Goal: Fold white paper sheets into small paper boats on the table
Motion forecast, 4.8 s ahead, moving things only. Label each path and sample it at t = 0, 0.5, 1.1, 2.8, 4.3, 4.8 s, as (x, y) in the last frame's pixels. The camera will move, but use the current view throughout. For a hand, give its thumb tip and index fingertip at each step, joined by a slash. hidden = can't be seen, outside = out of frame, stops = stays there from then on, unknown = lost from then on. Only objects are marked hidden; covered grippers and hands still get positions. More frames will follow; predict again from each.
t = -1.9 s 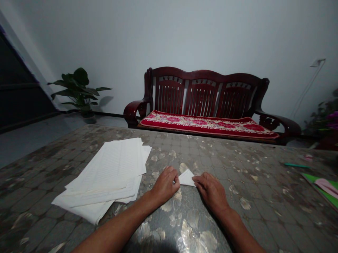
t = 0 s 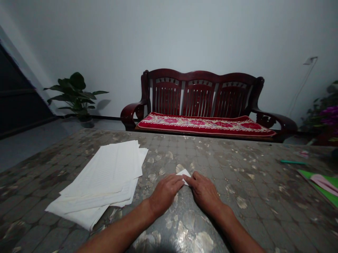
small folded white paper boat: (184, 176) (183, 178) (183, 177) (184, 161) (191, 182) (191, 184)
left hand: (179, 185)/(185, 184) (180, 200)/(188, 183) (180, 197)/(187, 181) (181, 167)/(184, 166) (193, 180)/(196, 178) (196, 186)/(198, 178)
right hand: (190, 183)/(182, 177) (191, 182)/(184, 172) (188, 176)/(188, 165) (202, 167)/(197, 160) (193, 173)/(188, 163) (193, 173)/(188, 166)

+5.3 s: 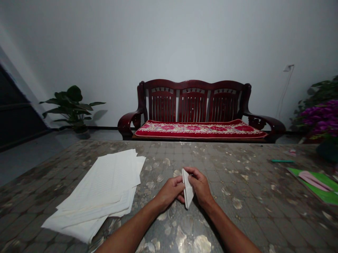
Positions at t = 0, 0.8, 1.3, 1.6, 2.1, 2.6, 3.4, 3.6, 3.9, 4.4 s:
small folded white paper boat: (187, 188) (181, 185) (182, 189) stops
left hand: (191, 185)/(193, 184) (173, 180)/(178, 176) (172, 188)/(179, 186) (174, 189)/(180, 189) (177, 194)/(183, 193) (176, 210)/(185, 194) (179, 197)/(181, 196) (179, 193)/(180, 196) (177, 189)/(175, 194) (174, 186)/(172, 191)
right hand: (188, 177)/(184, 170) (190, 181)/(186, 170) (193, 190)/(186, 184) (193, 190)/(186, 187) (189, 192)/(183, 188) (190, 197)/(183, 190) (189, 194)/(188, 196) (189, 191)/(190, 195) (191, 190)/(192, 193) (192, 187)/(193, 191)

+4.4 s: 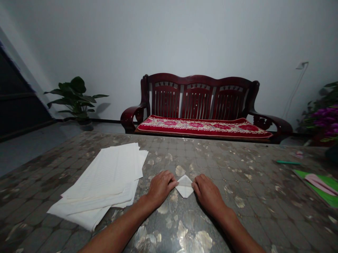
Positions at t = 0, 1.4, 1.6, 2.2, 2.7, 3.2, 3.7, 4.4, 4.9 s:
small folded white paper boat: (184, 186) (184, 187) (184, 186) (184, 187) (185, 186) (183, 185) (184, 185) (185, 186) (184, 170)
left hand: (176, 181)/(174, 186) (176, 180)/(174, 183) (176, 180)/(174, 183) (176, 180)/(176, 180) (177, 180)/(181, 176) (178, 192)/(187, 179) (173, 200)/(180, 182) (183, 187)/(190, 179) (182, 173)/(181, 172)
right hand: (194, 183)/(195, 187) (196, 182)/(196, 186) (195, 182)/(196, 186) (194, 184)/(194, 182) (195, 182)/(193, 183) (188, 192)/(185, 178) (189, 197)/(188, 180) (194, 191)/(193, 178) (196, 189)/(199, 170)

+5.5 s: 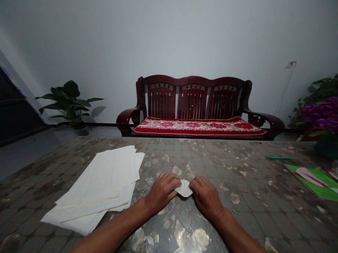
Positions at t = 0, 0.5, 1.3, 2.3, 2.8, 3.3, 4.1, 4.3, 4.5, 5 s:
left hand: (178, 188)/(180, 187) (179, 194)/(179, 194) (178, 189)/(176, 193) (176, 186)/(173, 189) (175, 187)/(173, 189) (175, 186)/(173, 189) (173, 187)/(179, 177) (174, 188)/(183, 183) (179, 192)/(186, 189) (176, 210)/(184, 189)
right hand: (192, 186)/(192, 191) (191, 193)/(189, 192) (191, 189)/(192, 194) (192, 185)/(194, 190) (192, 185)/(193, 190) (192, 185)/(193, 189) (193, 186)/(192, 188) (193, 187)/(190, 185) (191, 190)/(184, 186) (189, 208)/(183, 188)

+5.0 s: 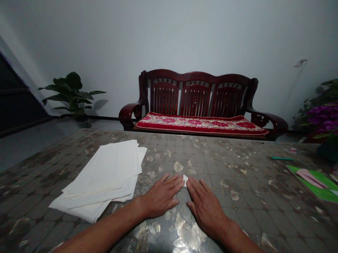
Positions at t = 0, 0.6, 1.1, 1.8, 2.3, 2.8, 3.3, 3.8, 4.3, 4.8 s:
small folded white paper boat: (185, 181) (186, 181) (186, 182) (187, 182) (185, 182) (180, 185) (183, 196) (182, 190) (182, 190) (183, 185)
left hand: (177, 203)/(186, 184) (171, 199)/(181, 187) (171, 194)/(180, 188) (182, 199)/(189, 183) (174, 198)/(183, 184) (172, 183)/(176, 173) (175, 196)/(174, 192) (173, 189)/(175, 193) (170, 188)/(172, 194) (168, 183)/(169, 187)
right hand: (190, 201)/(185, 183) (203, 201)/(195, 186) (197, 182)/(195, 172) (197, 183)/(194, 172) (197, 182)/(193, 178) (195, 188)/(191, 186) (197, 191)/(193, 191) (190, 188)/(186, 191) (193, 188)/(188, 190) (198, 184)/(196, 188)

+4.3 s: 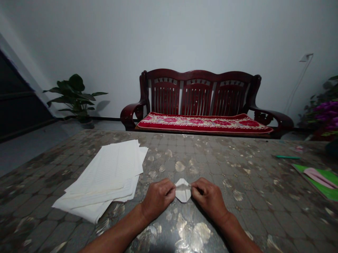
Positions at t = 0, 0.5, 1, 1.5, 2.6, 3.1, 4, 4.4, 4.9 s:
small folded white paper boat: (183, 190) (184, 186) (184, 186) (184, 182) (187, 181) (184, 180) (181, 178) stops
left hand: (171, 188)/(173, 194) (168, 183)/(170, 188) (171, 184)/(171, 188) (168, 180)/(167, 183) (178, 186)/(185, 181) (175, 184)/(175, 186) (173, 181)/(172, 183) (173, 182)/(173, 184) (169, 181)/(171, 182)
right hand: (194, 188)/(190, 190) (199, 184)/(197, 188) (196, 185)/(196, 188) (199, 183)/(200, 187) (200, 183)/(201, 187) (199, 182)/(201, 186) (199, 181)/(193, 182) stops

